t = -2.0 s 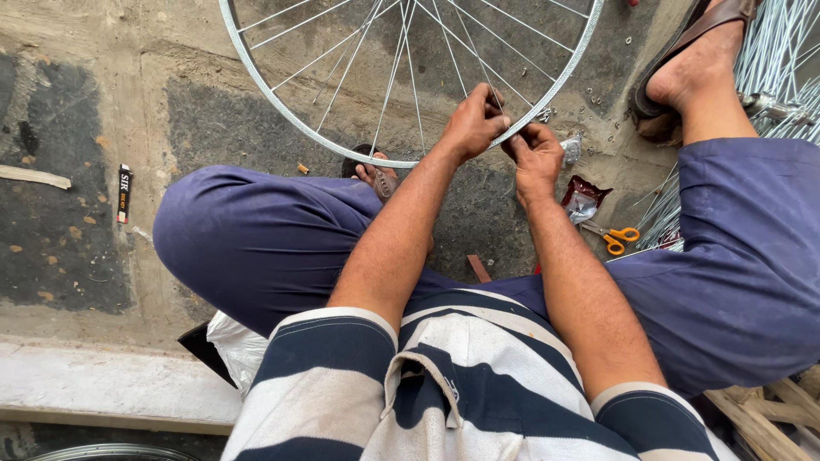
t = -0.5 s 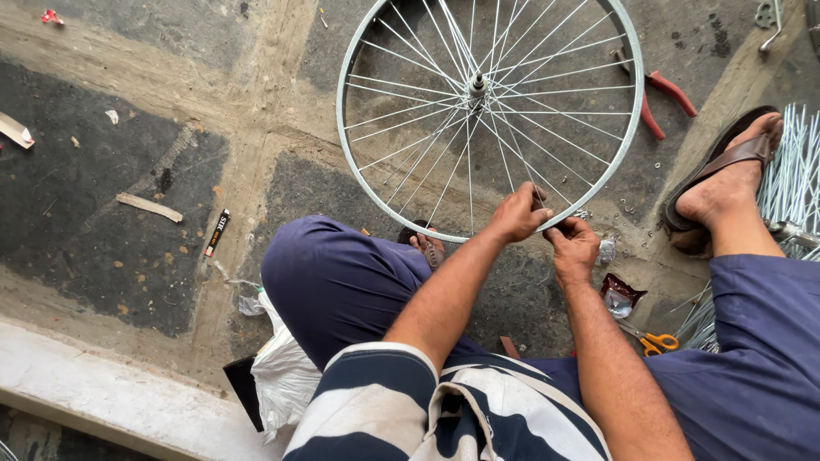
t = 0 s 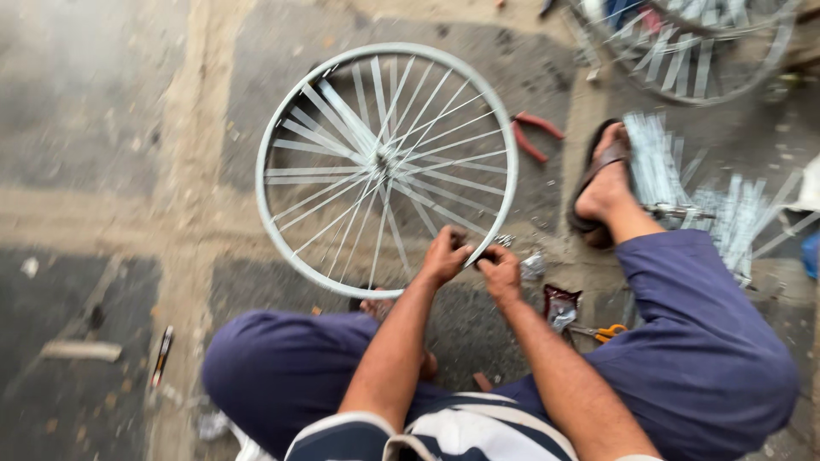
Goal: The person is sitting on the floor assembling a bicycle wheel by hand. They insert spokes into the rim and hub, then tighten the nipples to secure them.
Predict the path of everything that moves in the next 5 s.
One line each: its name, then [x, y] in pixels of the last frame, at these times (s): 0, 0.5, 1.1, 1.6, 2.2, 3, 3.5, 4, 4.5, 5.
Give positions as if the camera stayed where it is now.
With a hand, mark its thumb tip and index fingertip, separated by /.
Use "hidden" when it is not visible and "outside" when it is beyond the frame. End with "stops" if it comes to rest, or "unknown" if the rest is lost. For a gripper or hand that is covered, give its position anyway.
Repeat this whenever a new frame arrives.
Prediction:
left hand: [473, 247]/[462, 235] [485, 251]/[480, 248] [486, 249]/[480, 252] [486, 244]/[482, 253] [397, 216]/[395, 214] [395, 204]/[384, 204] [433, 259]/[418, 257] [466, 261]/[458, 260] [475, 259]/[469, 259] [474, 257]/[468, 256]
right hand: [479, 258]/[477, 253] [501, 236]/[514, 236] [496, 238]/[509, 239] [497, 238]/[508, 232] [488, 231]/[495, 227] [471, 258]/[491, 234] [464, 253]/[481, 234] [517, 227]/[513, 230] [548, 233]/[550, 228] [543, 230]/[546, 224]

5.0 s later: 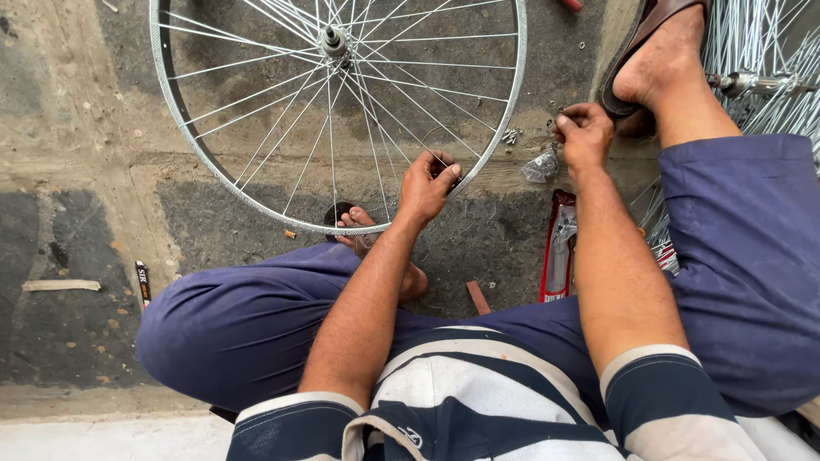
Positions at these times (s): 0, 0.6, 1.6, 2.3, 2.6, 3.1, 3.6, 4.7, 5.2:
silver spoked bicycle wheel: [337, 49] [330, 43] [338, 49] [333, 46] [333, 49] [341, 51] [336, 43] outside outside
left hand: [457, 167]/[450, 163] [452, 161]/[445, 155] [463, 152]/[465, 139] [460, 155]/[461, 143] [459, 151]/[463, 147] [455, 147]/[443, 145] [450, 147]/[443, 145] [449, 130]/[455, 108] [444, 123]/[453, 107]
right hand: [561, 118]/[567, 109] [535, 125]/[532, 136] [468, 148]/[467, 144] [461, 160]/[460, 152] [476, 165]/[476, 155] [467, 169]/[482, 165] [463, 169]/[477, 167] [449, 134]/[451, 119] [442, 135]/[443, 120]

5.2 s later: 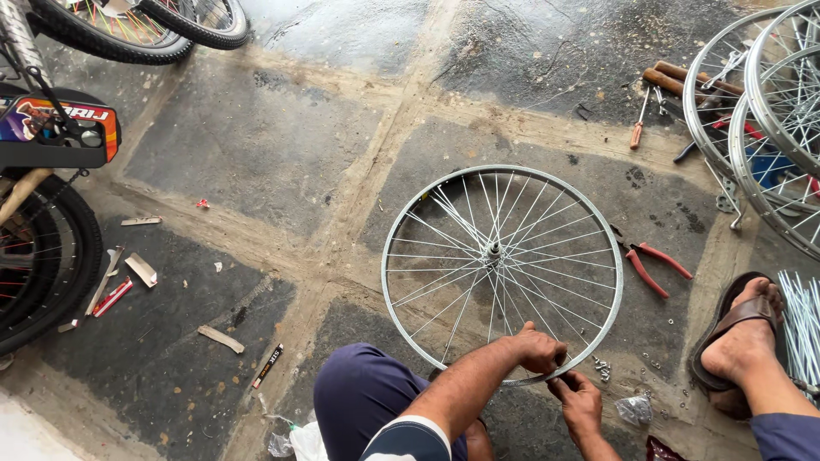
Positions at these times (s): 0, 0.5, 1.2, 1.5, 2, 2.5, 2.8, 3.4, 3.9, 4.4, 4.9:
silver spoked bicycle wheel: [500, 266] [504, 266] [504, 265] [504, 264] [502, 265] [508, 268] [507, 280] [509, 281] [522, 275] [520, 269] [515, 265]
left hand: [552, 369]/[560, 362] [556, 370]/[562, 362] [556, 364]/[565, 359] [558, 361]/[563, 360] [559, 359]/[563, 360] [525, 347]/[514, 342] [526, 378]/[517, 365] [512, 345]/[504, 337] [521, 354]/[512, 353] [543, 359]/[537, 359] [558, 368]/[550, 366]
right hand: [551, 372]/[553, 364] [556, 372]/[557, 366] [556, 369]/[558, 362] [555, 371]/[558, 365] [562, 369]/[558, 363] [550, 364]/[588, 354] [560, 369]/[587, 360] [636, 409]/[658, 356] outside [615, 396]/[600, 378] [624, 409]/[622, 401]

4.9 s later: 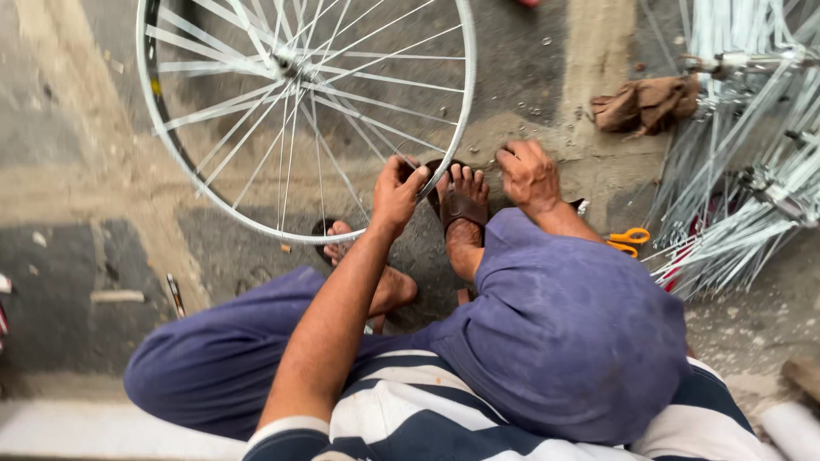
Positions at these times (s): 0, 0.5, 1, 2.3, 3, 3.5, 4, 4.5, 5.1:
left hand: [422, 169]/[417, 165] [437, 160]/[431, 154] [436, 156]/[431, 151] [430, 159]/[423, 150] [432, 161]/[426, 153] [436, 159]/[429, 152] [435, 158]/[428, 150] [439, 150]/[446, 143] [442, 144]/[446, 139]
right hand: [506, 163]/[502, 157] [583, 140]/[587, 135] [565, 137]/[572, 131] [561, 143]/[570, 143] [565, 144]/[575, 141] [564, 146]/[571, 143] [555, 141]/[559, 139] [444, 143]/[444, 137] [439, 139]/[434, 133]

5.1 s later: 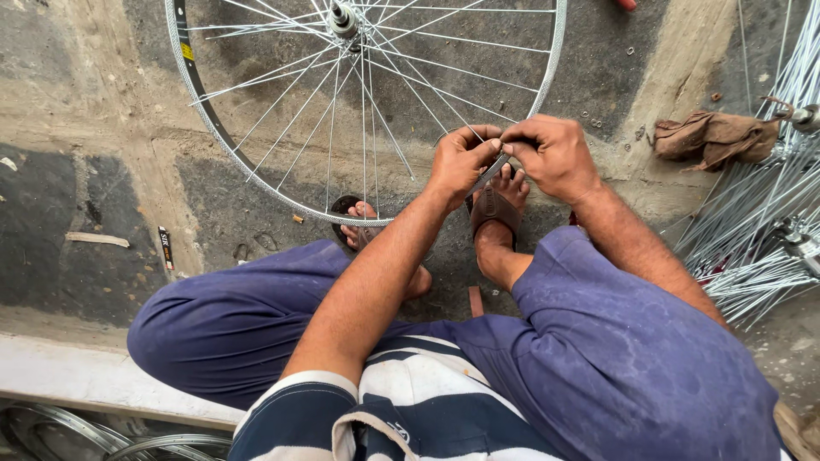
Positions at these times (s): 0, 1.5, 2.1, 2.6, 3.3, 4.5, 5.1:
silver spoked bicycle wheel: [361, 32] [376, 45] [374, 17] [361, 10] [353, 11] [363, 9] outside
left hand: [497, 142]/[501, 135] [511, 139]/[501, 136] [504, 145]/[499, 126] [524, 116]/[523, 100] [519, 123]/[526, 99] [521, 122]/[534, 96] [523, 115]/[533, 91]
right hand: [509, 144]/[504, 135] [526, 156]/[541, 157] [532, 147]/[537, 138] [531, 131]/[534, 114] stops

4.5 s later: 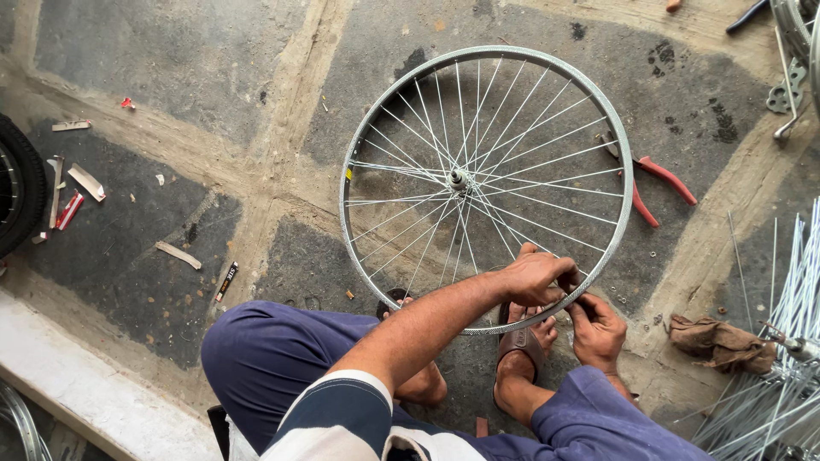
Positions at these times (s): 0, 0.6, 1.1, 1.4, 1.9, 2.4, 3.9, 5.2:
silver spoked bicycle wheel: [478, 186] [478, 182] [478, 178] [480, 174] [479, 167] [483, 187] [479, 207] [479, 191]
left hand: [560, 293]/[572, 280] [562, 289]/[572, 277] [559, 289]/[573, 278] [558, 287]/[572, 276] [558, 279]/[569, 265] [543, 255]/[549, 242] [488, 88]/[496, 90] unknown
right hand: [571, 302]/[573, 292] [567, 305]/[571, 294] [565, 305]/[570, 292] [568, 300]/[570, 290] [561, 291]/[567, 283] [563, 303]/[576, 294] [566, 327]/[579, 320] [572, 304]/[586, 304]

